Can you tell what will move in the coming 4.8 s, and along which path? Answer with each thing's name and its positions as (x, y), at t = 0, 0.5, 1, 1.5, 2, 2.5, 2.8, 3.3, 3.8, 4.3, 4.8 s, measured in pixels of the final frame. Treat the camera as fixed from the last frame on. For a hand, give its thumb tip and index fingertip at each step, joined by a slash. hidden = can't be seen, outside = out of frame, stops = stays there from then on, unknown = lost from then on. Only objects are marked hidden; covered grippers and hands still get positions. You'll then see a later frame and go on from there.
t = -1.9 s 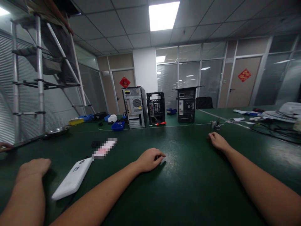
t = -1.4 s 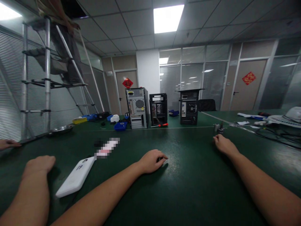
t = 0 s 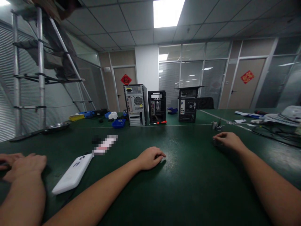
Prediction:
small cylindrical metal part: (215, 143) (215, 143) (213, 140) (169, 151) (168, 149) hidden hidden hidden (218, 145) (218, 145) (212, 142)
left hand: (164, 158)/(166, 158) (159, 153)/(159, 147) (148, 147)/(148, 142) (164, 155)/(163, 154) (162, 155)/(162, 156) (166, 158)/(163, 160) (165, 155)/(163, 160) stops
right hand: (214, 137)/(216, 138) (215, 138)/(215, 138) (211, 142)/(210, 138) (172, 154)/(165, 149) (172, 153)/(164, 145) (165, 161)/(164, 158) (169, 151)/(168, 152) (213, 134)/(213, 138) (218, 130)/(218, 131) (217, 142)/(218, 142) (213, 142)/(215, 142)

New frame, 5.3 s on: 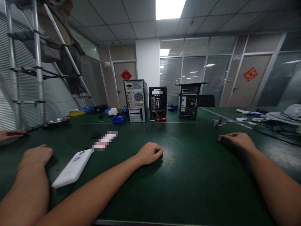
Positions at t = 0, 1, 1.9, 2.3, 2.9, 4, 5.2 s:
small cylindrical metal part: (215, 139) (218, 137) (216, 137) (200, 142) (167, 152) hidden (222, 139)

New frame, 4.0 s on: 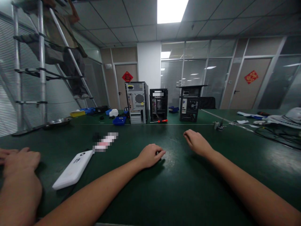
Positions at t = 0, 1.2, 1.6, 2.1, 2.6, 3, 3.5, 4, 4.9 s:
small cylindrical metal part: hidden (224, 141) (224, 141) (224, 141) (224, 141) (224, 141) (224, 141) (224, 141) (174, 148)
right hand: (186, 137)/(184, 137) (222, 134)/(224, 132) (225, 134)/(224, 133) (222, 136)/(223, 137) (224, 138)/(225, 139) stops

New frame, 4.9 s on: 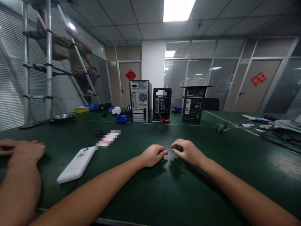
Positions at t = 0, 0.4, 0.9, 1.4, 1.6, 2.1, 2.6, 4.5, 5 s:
small cylindrical metal part: (178, 149) (171, 155) (177, 148) hidden hidden hidden (230, 146) stops
right hand: (174, 151)/(172, 150) (168, 160)/(165, 150) (174, 151)/(171, 146) (173, 150)/(173, 149) (194, 137)/(193, 139) (228, 139)/(226, 141) (230, 137)/(232, 137) (229, 141)/(232, 143) (232, 142)/(230, 142)

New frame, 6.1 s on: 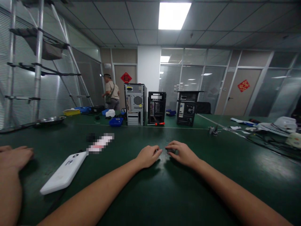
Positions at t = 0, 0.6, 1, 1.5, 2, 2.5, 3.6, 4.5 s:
small cylindrical metal part: (171, 151) (170, 149) hidden hidden hidden (215, 148) stops
left hand: (162, 151)/(160, 155) (159, 150)/(159, 153) (165, 153)/(164, 157) (164, 151)/(163, 157) (158, 155)/(156, 155) stops
right hand: (170, 154)/(165, 149) (172, 154)/(167, 146) (167, 156)/(166, 150) (173, 147)/(172, 146) (212, 141)/(210, 141) (218, 136)/(218, 136) (216, 143)/(214, 143) (212, 144)/(214, 145)

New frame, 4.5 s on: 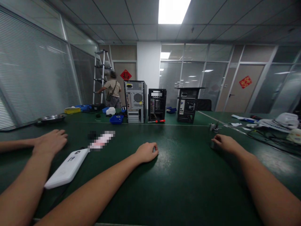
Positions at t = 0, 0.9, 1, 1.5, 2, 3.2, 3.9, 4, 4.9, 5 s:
small cylindrical metal part: (213, 144) (214, 145) (214, 144) (176, 145) (166, 154) hidden hidden hidden (210, 143) (210, 143)
left hand: (158, 152)/(157, 152) (158, 152)/(157, 151) (158, 152)/(157, 151) (163, 149)/(159, 155) (163, 151)/(160, 158) (169, 157)/(164, 159) (168, 159)/(165, 156) (168, 160)/(164, 156) (141, 134)/(138, 131) (141, 135)/(139, 131)
right hand: (213, 140)/(214, 142) (213, 145)/(211, 142) (212, 146)/(210, 141) (175, 149)/(169, 141) (167, 158)/(159, 146) (168, 159)/(167, 156) (200, 137)/(199, 138) (204, 137)/(203, 138) (213, 133)/(213, 133) (212, 135)/(213, 134)

